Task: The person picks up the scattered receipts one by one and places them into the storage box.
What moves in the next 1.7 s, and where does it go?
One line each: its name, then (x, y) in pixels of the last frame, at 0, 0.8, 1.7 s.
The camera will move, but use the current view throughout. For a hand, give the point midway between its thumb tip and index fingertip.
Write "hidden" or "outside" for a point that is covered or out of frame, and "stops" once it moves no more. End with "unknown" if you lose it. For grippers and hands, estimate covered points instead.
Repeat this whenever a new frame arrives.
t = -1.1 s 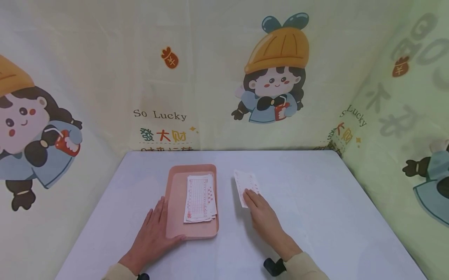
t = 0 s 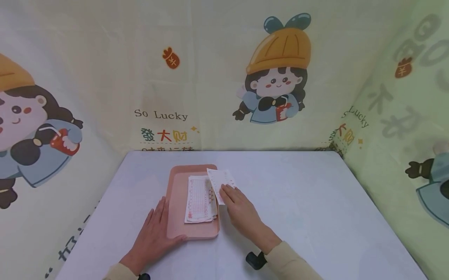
white paper receipt: (222, 185) (201, 193) (201, 194)
right hand: (223, 200) (206, 205) (200, 209)

